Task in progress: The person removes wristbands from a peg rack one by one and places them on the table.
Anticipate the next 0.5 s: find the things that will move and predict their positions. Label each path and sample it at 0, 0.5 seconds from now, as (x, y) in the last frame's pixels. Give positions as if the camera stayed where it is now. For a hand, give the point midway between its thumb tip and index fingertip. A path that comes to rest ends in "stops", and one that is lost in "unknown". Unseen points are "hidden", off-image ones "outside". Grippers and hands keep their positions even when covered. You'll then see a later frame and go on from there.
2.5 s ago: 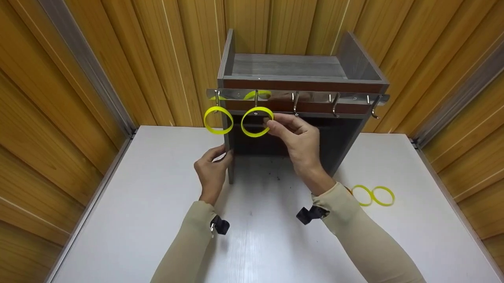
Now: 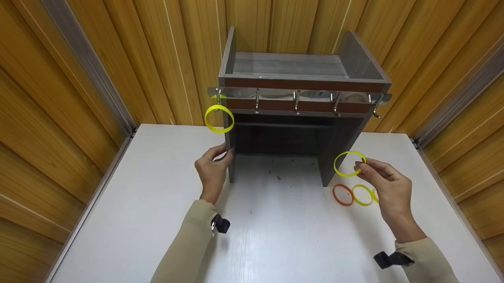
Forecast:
yellow silicone wristband: (350, 164) (368, 176)
right hand: (366, 168) (383, 181)

